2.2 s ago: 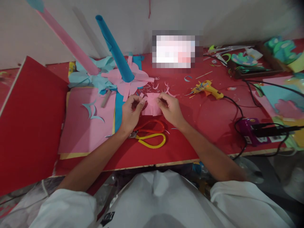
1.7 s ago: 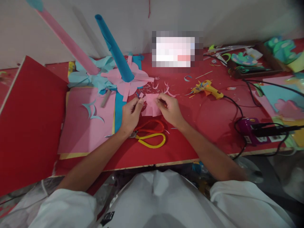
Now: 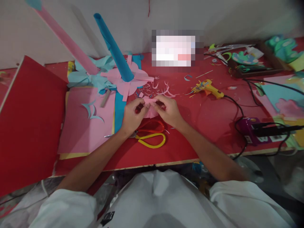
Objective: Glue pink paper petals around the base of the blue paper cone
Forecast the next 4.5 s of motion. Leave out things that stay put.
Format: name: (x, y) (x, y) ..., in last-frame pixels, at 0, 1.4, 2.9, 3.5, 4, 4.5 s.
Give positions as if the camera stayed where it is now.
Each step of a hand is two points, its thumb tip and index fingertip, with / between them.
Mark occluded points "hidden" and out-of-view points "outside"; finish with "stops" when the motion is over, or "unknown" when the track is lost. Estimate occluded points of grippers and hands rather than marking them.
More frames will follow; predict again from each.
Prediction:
small pink paper petal cutout: (151, 107) (149, 100) (148, 107) (148, 108) (148, 112) (147, 112)
left hand: (153, 104)/(144, 109) (150, 103)/(144, 108) (148, 102)/(142, 109) stops

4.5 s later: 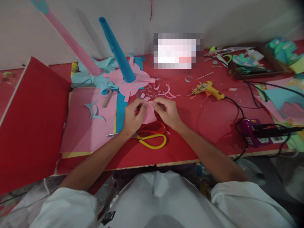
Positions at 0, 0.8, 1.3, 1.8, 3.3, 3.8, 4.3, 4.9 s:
small pink paper petal cutout: (149, 112) (158, 96) (177, 85) (177, 84) (165, 99) (158, 101) (125, 20) (123, 30)
blue paper cone with pink flower base: (121, 60) (121, 60) (115, 36) (140, 71) stops
yellow hot glue gun: (209, 89) (209, 89) (209, 89) (209, 89) (209, 89) (213, 78) (183, 85) (181, 87)
left hand: (149, 102)/(147, 109) (129, 60)/(110, 47) (127, 42)/(114, 20) (134, 65)/(126, 44) (154, 100)/(155, 102) (147, 103)/(146, 108) (116, 29)/(114, 50) (118, 37)/(115, 48)
right hand: (151, 103)/(154, 110) (164, 92)/(166, 98) (190, 80)/(189, 89) (184, 83)/(179, 92) (219, 81)/(218, 84) (205, 88)/(215, 83) (176, 93)/(184, 86) (176, 93)/(184, 86)

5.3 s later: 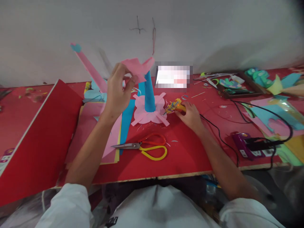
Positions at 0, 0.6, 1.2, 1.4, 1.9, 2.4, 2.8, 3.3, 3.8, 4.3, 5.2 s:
small pink paper petal cutout: (139, 68) (149, 85) (149, 101) (149, 104) (150, 105) (150, 105) (150, 106) (152, 108) (152, 107) (149, 105) (150, 104)
yellow hot glue gun: (176, 106) (183, 110) stops
left hand: (138, 75)/(134, 77) (144, 87)/(142, 89) (146, 103)/(144, 100) (147, 105)/(145, 97) (144, 109)/(147, 101) (144, 108)/(143, 109) (145, 110)/(144, 110) (147, 109)/(144, 106) (147, 110)/(147, 103) (148, 110)/(146, 101) (145, 107)/(144, 107)
right hand: (175, 110)/(179, 105) (163, 90)/(162, 75) (156, 101)/(154, 101) (156, 104)/(154, 104) (156, 105)/(154, 104) (154, 106)/(155, 106) (154, 107)/(155, 107) (155, 108)/(155, 106) (166, 106)/(163, 102) (154, 107)/(154, 105) (157, 104)/(157, 102)

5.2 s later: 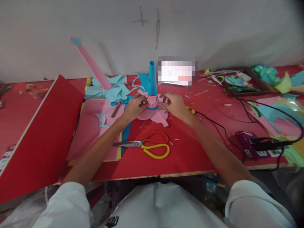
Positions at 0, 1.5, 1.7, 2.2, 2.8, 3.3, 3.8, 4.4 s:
yellow hot glue gun: (190, 110) (184, 97) (182, 99) (186, 101) (178, 97) stops
left hand: (147, 105)/(146, 105) (156, 101)/(150, 93) (156, 102)/(150, 93) (155, 103)/(150, 95) (152, 104)/(147, 104) (153, 104)/(148, 106) stops
right hand: (160, 101)/(160, 99) (177, 105)/(185, 104) (174, 107)/(185, 106) (174, 108)/(176, 104) (166, 99)/(166, 99) (167, 99)/(165, 99) (167, 99)/(166, 99) (168, 99)/(168, 101)

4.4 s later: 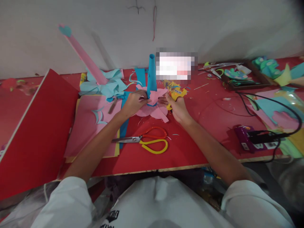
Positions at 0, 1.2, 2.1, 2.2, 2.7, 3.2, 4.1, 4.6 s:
yellow hot glue gun: (176, 91) (184, 94) (177, 106) (175, 107) (171, 108) (170, 106) (174, 107) (188, 97)
left hand: (151, 98)/(146, 101) (153, 98)/(146, 96) (155, 96)/(152, 87) (155, 97)/(152, 87) (155, 96)/(151, 86) (154, 95)/(152, 86) (159, 96)/(152, 84) (155, 97)/(147, 85)
right hand: (165, 93)/(165, 96) (172, 98)/(174, 97) (170, 109)/(171, 109) (169, 110)/(170, 110) (170, 108)/(169, 107) (168, 105)/(171, 107) (171, 105)/(173, 108) (176, 98)/(178, 97)

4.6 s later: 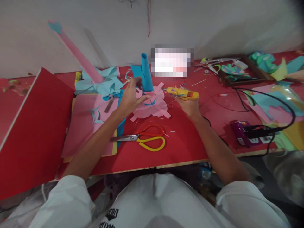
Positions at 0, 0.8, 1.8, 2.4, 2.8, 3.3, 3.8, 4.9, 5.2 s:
yellow hot glue gun: (184, 94) (176, 92) (172, 91) (173, 92) (178, 92) (179, 105) stops
left hand: (151, 94)/(142, 82) (148, 97)/(147, 99) (148, 98)/(144, 99) (148, 98)/(145, 98) (147, 96)/(144, 97) (148, 94)/(144, 94) stops
right hand: (172, 96)/(174, 94) (169, 98)/(169, 89) (165, 97)/(166, 90) (169, 99)/(167, 89) (169, 97)/(172, 90) (182, 109)/(178, 96) (156, 97)/(159, 91) (150, 92)/(155, 91) (151, 92)/(155, 91)

